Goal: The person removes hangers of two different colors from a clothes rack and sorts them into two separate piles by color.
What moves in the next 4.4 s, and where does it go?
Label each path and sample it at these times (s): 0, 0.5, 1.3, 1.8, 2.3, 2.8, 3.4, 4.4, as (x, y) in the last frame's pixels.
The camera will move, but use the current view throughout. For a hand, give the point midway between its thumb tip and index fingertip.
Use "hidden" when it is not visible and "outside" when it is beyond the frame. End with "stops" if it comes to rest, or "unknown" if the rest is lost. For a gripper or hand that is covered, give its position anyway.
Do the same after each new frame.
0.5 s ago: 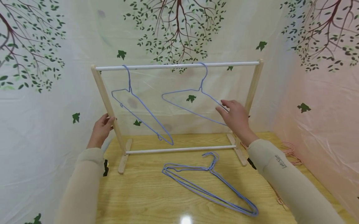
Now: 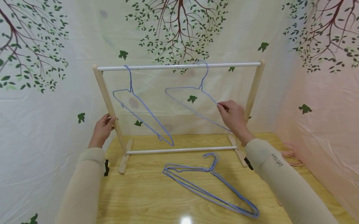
light blue wire hanger: (202, 104) (204, 106) (205, 152) (200, 176) (207, 184) hidden hidden hidden
blue wire hanger with small hooks: (140, 113) (140, 113) (140, 113) (140, 113) (140, 113) (140, 113) (140, 113) (145, 101)
right hand: (218, 105) (226, 112) (225, 156) (218, 175) (225, 177) (209, 147) (163, 114) (173, 111)

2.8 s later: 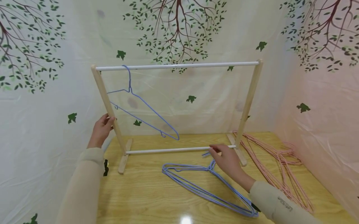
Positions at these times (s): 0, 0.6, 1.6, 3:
blue wire hanger with small hooks: (138, 110) (138, 110) (143, 101) (186, 166)
right hand: (209, 148) (162, 115) (173, 112) (218, 174)

